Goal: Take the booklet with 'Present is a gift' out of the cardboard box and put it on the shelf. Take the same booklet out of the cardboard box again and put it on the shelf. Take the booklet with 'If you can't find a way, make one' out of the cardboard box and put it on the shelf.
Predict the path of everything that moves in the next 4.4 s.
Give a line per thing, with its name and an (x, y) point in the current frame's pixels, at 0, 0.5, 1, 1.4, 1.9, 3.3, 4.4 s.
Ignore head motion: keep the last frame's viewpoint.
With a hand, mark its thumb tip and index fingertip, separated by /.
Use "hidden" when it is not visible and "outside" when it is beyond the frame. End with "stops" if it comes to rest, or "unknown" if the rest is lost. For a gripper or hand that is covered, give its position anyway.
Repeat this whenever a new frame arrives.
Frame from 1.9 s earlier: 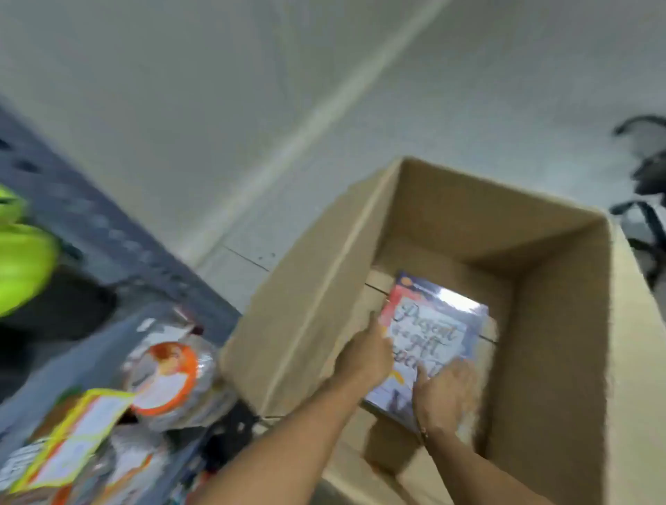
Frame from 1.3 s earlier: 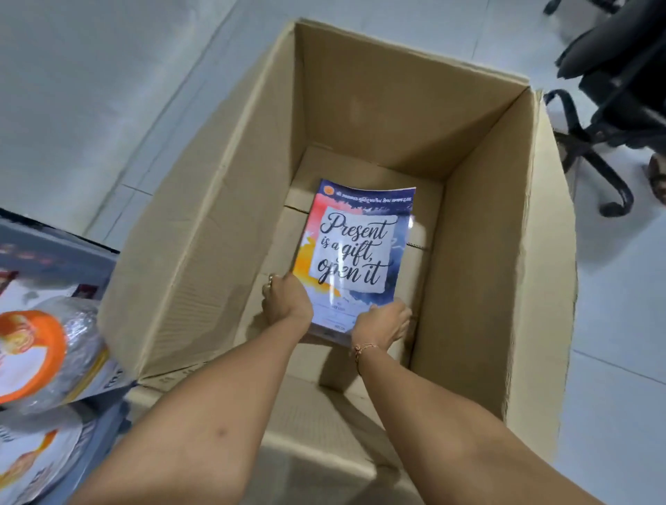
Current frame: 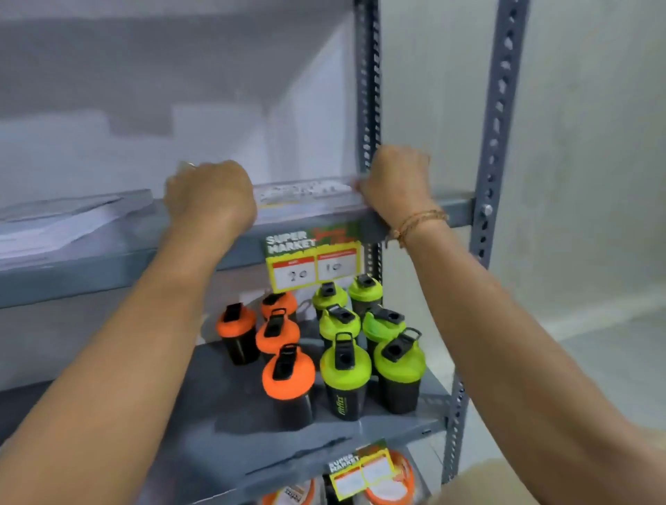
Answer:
'Present is a gift' booklet: hidden outside outside outside (298, 120) hidden (306, 215)
'If you can't find a way' booklet: hidden hidden hidden outside hidden outside (300, 125)
left hand: (241, 191)/(233, 187) outside outside (569, 481)/(563, 438) (229, 166)/(226, 171) outside (234, 167)/(231, 166)
right hand: (372, 161)/(383, 157) outside outside outside (375, 146)/(378, 138) outside (363, 158)/(374, 160)

